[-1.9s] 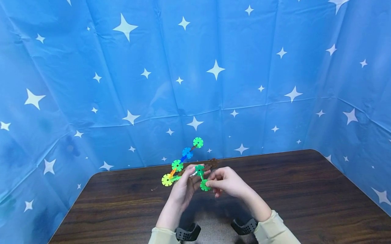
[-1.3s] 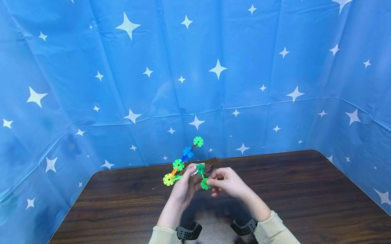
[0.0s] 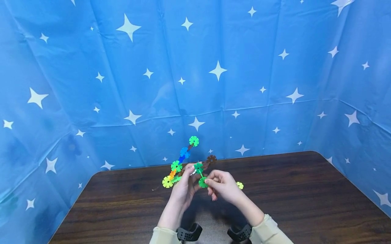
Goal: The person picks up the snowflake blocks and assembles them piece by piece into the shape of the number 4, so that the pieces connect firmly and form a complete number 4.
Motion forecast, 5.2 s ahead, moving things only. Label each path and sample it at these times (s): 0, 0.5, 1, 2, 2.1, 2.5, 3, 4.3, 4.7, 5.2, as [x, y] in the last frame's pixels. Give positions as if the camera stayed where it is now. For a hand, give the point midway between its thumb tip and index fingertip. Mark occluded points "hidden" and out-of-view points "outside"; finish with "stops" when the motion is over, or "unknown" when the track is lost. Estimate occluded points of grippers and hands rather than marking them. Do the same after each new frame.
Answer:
multicolored snowflake block assembly: [177, 166] [179, 166] [181, 167] [183, 168] [183, 168] [182, 165] stops
yellow snowflake block: [240, 186] [240, 186] hidden hidden hidden hidden hidden [238, 184] [238, 183] [219, 185]
right hand: [201, 178] [201, 178] [202, 180] [204, 180] [204, 180] [204, 178] [207, 176] [231, 180] [230, 178] [213, 180]

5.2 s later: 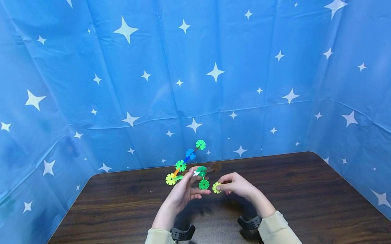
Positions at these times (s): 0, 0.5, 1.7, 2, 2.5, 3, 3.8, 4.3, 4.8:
yellow snowflake block: [217, 188] [212, 189] [215, 154] [208, 157] [203, 164] [203, 164] [204, 164] [203, 167] [204, 168]
right hand: [211, 183] [206, 184] [209, 150] [203, 152] [198, 157] [196, 158] [197, 159] [197, 166] [197, 166]

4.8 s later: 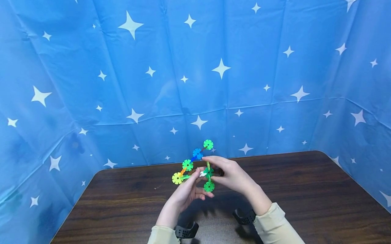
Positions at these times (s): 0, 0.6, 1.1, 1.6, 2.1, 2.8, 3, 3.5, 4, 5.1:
green snowflake block: [232, 181] [232, 181] [232, 181] [232, 181] [232, 180] [232, 167] [226, 156] [208, 151] [205, 155] [207, 157]
right hand: [202, 165] [205, 162] [220, 167] [224, 172] [224, 175] [224, 161] [219, 150] [203, 145] [201, 149] [201, 158]

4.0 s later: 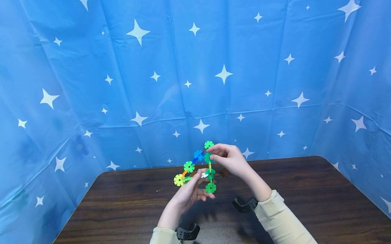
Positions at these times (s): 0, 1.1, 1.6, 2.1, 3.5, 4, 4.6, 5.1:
left hand: [201, 165] [202, 166] [201, 166] [200, 166] [204, 167] [202, 170] [180, 170] [181, 173]
right hand: [204, 152] [204, 160] [203, 161] [204, 168] [204, 171] stops

